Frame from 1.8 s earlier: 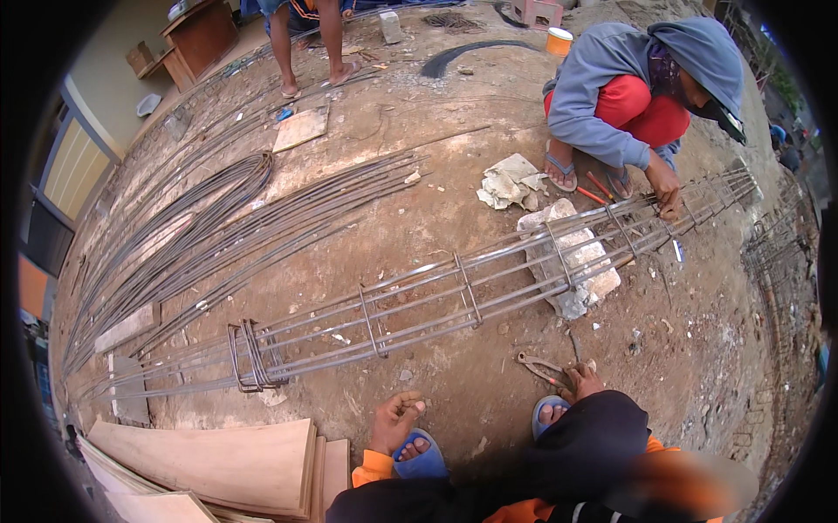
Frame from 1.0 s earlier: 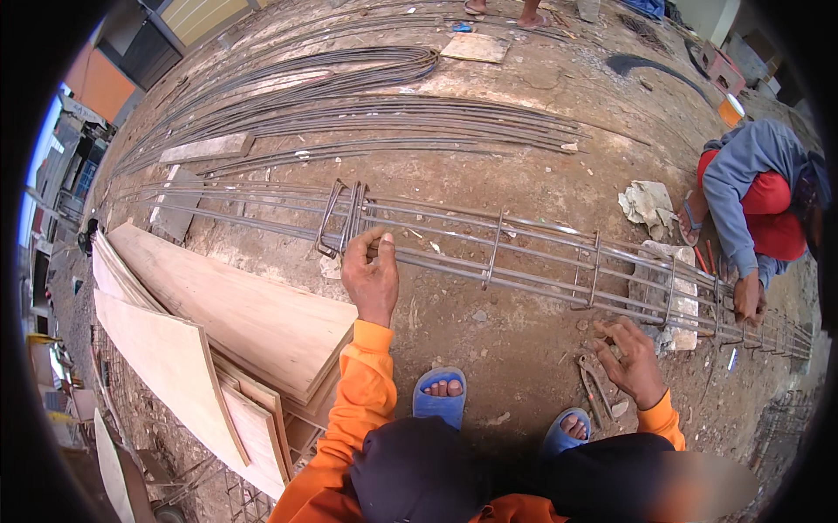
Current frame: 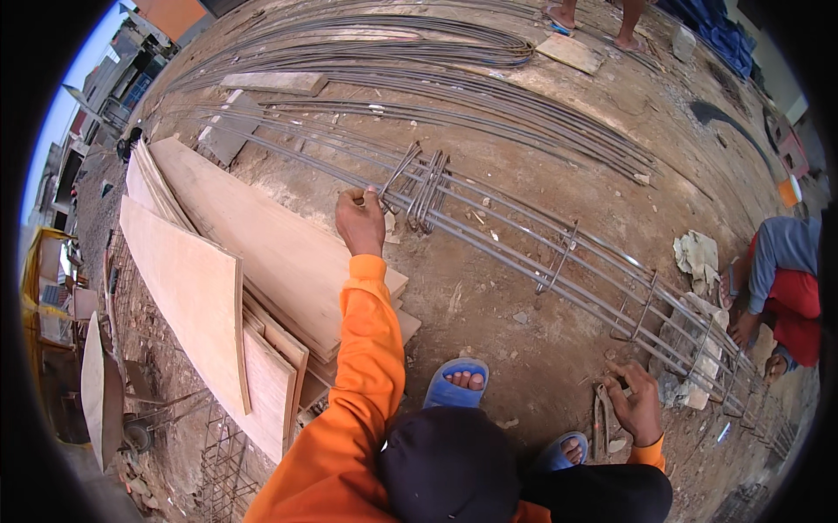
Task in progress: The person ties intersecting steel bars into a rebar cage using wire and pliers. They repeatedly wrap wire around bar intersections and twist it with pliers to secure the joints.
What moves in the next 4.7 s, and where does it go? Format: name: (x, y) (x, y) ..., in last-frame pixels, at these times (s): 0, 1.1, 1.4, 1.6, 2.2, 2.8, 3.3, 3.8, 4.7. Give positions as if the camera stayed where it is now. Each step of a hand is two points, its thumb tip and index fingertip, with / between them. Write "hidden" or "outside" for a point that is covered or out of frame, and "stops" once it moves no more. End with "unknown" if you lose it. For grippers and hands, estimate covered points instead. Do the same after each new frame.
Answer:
rectangular steel stirrup: (398, 175) (402, 173) (399, 180) (396, 177) (409, 167) (411, 166) (429, 168) (412, 169) (410, 171)
left hand: (374, 191)/(366, 195) (392, 207)/(386, 204) (397, 211)/(391, 206) (389, 204)/(384, 206) (393, 181)/(385, 180) (403, 167)/(395, 171) (410, 174)/(406, 178) (409, 181)/(404, 177) (393, 169)/(384, 168)

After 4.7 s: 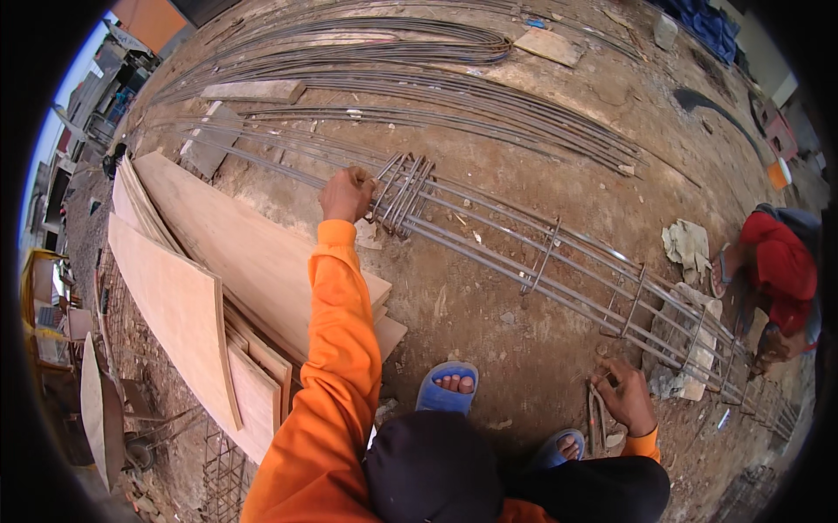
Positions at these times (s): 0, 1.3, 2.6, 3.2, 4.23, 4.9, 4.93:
rusty steel pliers: (594, 417) (594, 417) (594, 417) hidden (589, 405) (641, 382) (647, 379)
rectangular steel stirrup: (384, 177) (320, 160) stops
rectangular steel stirrup: (415, 197) (417, 178) (424, 198) (432, 197) (436, 208) stops
left hand: (367, 176)/(359, 175) (411, 198)/(397, 179) (416, 218)/(411, 212) (430, 222)/(420, 207) (579, 317)/(581, 322) (606, 294)/(607, 308) (606, 294)/(607, 307)
right hand: (596, 382)/(598, 359) (607, 348)/(607, 342) (601, 342)/(603, 330) (598, 350)/(613, 326) (578, 436)/(600, 424) (641, 436)/(655, 406) (652, 430)/(667, 394)

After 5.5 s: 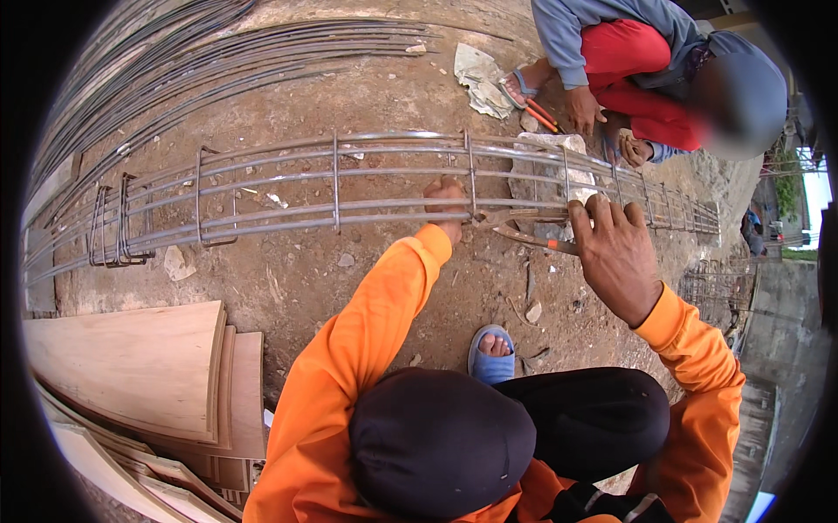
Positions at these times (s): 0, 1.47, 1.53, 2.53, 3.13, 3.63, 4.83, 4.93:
rusty steel pliers: (524, 226) (530, 251) (525, 250) (478, 256) (477, 277) (488, 270) (478, 260) (508, 266)
left hand: (449, 176)/(455, 187) (450, 181)/(458, 196) (449, 180)/(458, 194) (440, 248)/(433, 238) (466, 229)/(454, 210) (462, 226)/(454, 211) (453, 228)/(451, 208) (451, 220)/(439, 206)
right hand: (585, 238)/(577, 205) (561, 286)/(563, 257) (560, 280)/(560, 254) (485, 284)/(476, 283) (486, 309)/(478, 310) (485, 309)/(481, 301) (477, 291)/(495, 260) (498, 290)/(522, 257)

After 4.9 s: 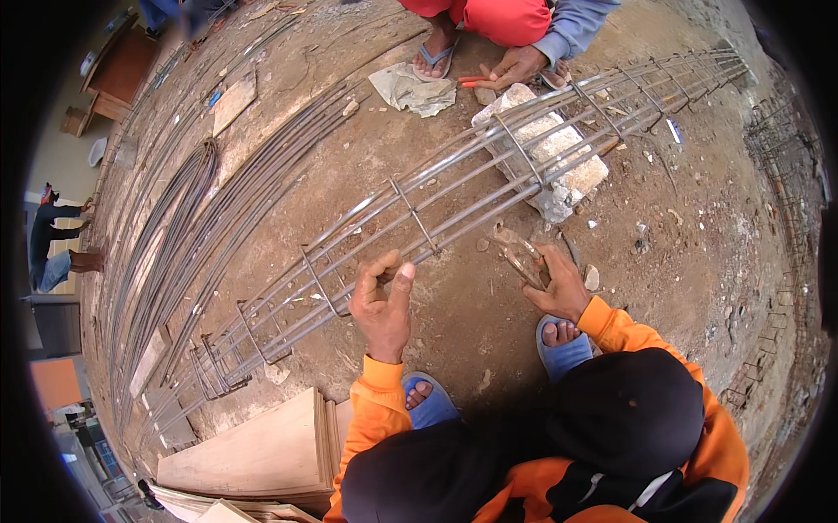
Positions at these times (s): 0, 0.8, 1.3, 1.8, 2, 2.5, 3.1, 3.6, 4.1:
rusty steel pliers: (521, 256) (558, 165) (567, 171) stops
thin tie wire: hidden hidden hidden hidden hidden (450, 379) (491, 298) hidden hidden
left hand: (412, 266)/(400, 258) (383, 272)/(396, 275) (326, 235)/(327, 233) (396, 298)/(390, 294) (363, 296)/(349, 290) (448, 404)/(450, 402) (430, 435)/(433, 428) (435, 435)/(438, 424) (295, 330)/(306, 327)
right hand: (523, 284)/(530, 241) (577, 199)/(588, 161) (499, 260)/(486, 228) (486, 361)/(477, 346) (492, 354)/(484, 339) (453, 346)/(448, 338) (495, 238)/(486, 234) (530, 354)/(508, 370) (568, 310)/(514, 243)

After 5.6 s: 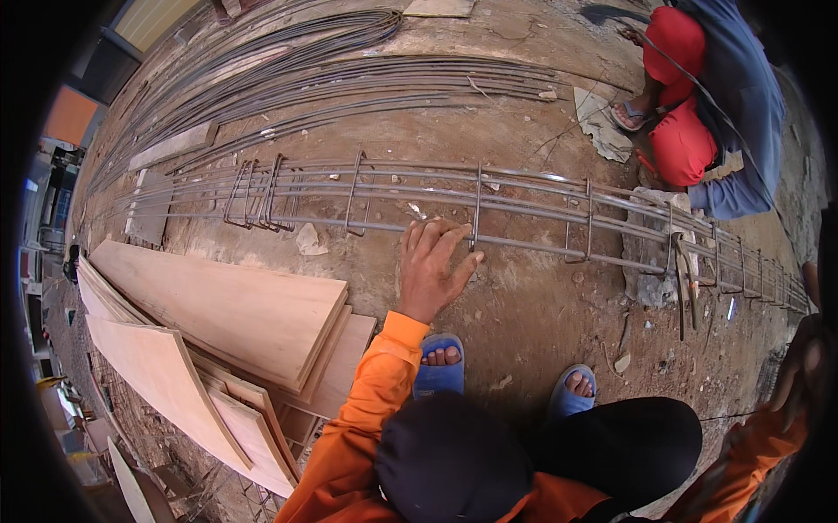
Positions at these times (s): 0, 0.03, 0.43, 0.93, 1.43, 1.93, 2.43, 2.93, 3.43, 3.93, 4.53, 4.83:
thin tie wire: (733, 131) (672, 201) (557, 311) (502, 285) (472, 256) (460, 248) (459, 250) (451, 241) (458, 243) (453, 239) (460, 253) (465, 252)
left hand: (464, 255)/(456, 231) (469, 255)/(465, 229) (468, 253)/(474, 232) (462, 255)/(470, 235) (460, 255)/(468, 234) (455, 244)/(466, 235) (451, 259)/(448, 235) (450, 237)/(450, 250) (453, 227)/(443, 238) (452, 220)/(449, 226) (452, 254)/(453, 247) (459, 262)/(463, 248)
right hand: (775, 342)/(752, 260) (775, 342)/(752, 260) (566, 329)/(551, 321) (511, 310)/(501, 303) (475, 270)/(472, 251) (447, 261)/(455, 231) (455, 259)/(455, 233) (455, 246)/(453, 242) (467, 241)/(467, 246) (456, 248)/(454, 246) (452, 263)/(449, 249) (448, 288)/(450, 284)

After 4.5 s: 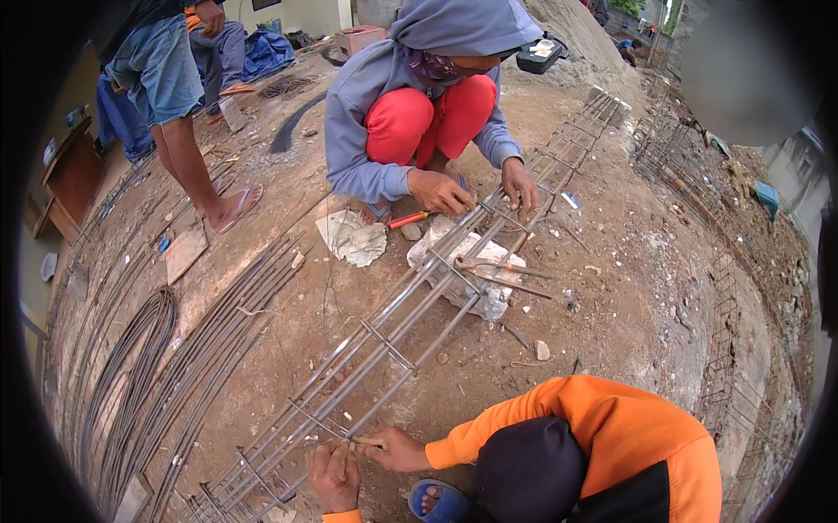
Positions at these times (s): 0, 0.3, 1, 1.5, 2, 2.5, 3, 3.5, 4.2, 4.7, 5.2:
rusty steel pliers: (500, 273) (500, 273) (500, 273) (488, 266) (442, 402) (407, 432) (403, 439) (405, 442) (398, 352) stops
thin tie wire: (354, 441) (354, 439) (353, 430) (378, 432) (362, 440) (362, 443) (364, 441) (371, 446) (350, 470) (323, 463) (304, 471)
left hand: (349, 449)/(344, 445) (356, 451)/(351, 438) (351, 435)/(334, 440) (349, 439)/(367, 428) (368, 446)/(374, 437) (372, 451)/(368, 442) (377, 452)/(370, 443) (377, 457)/(377, 451) (341, 478)/(344, 474) (292, 496)/(282, 495) (288, 490)/(280, 486)
right hand: (357, 451)/(348, 442) (372, 469)/(372, 463) (354, 414)/(353, 408) (524, 284)/(506, 247) (479, 418)/(478, 407) (444, 448)/(442, 445) (433, 452)/(443, 451) (438, 451)/(447, 453) (411, 454)/(373, 423) (332, 472)/(323, 462) (320, 475)/(306, 471)

